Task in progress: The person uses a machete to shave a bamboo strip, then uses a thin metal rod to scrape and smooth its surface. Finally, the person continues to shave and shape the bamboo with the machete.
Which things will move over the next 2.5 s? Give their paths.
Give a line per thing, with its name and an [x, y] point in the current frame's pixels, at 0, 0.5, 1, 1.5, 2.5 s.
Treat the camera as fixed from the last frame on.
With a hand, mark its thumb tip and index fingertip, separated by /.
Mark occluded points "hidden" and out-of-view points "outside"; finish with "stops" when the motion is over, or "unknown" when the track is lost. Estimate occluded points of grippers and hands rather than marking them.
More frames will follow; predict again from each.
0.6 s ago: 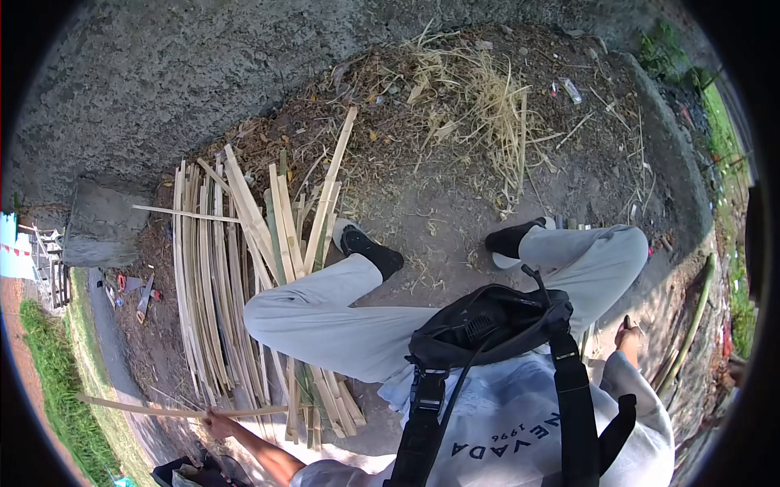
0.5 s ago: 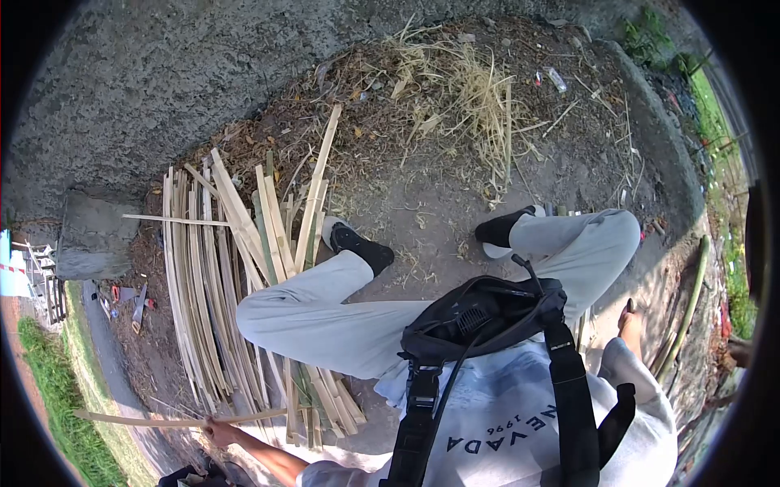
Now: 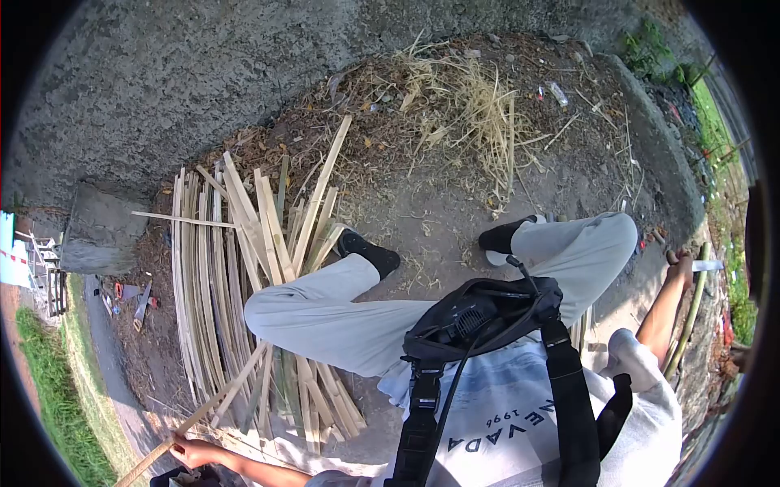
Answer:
long pale bamboo strip: [183, 429] [137, 445] [88, 291] [264, 142] [283, 126]
machete with wooden handle: [703, 265] [696, 223] [595, 118] [463, 149] [442, 160]
left hand: [171, 434]/[171, 433] [128, 441]/[135, 444] [83, 270]/[86, 269] [322, 134]/[314, 132] [368, 149]/[356, 143]
right hand: [682, 252]/[684, 250] [677, 217]/[678, 213] [583, 137]/[581, 142] [475, 178]/[475, 187] [452, 183]/[454, 193]

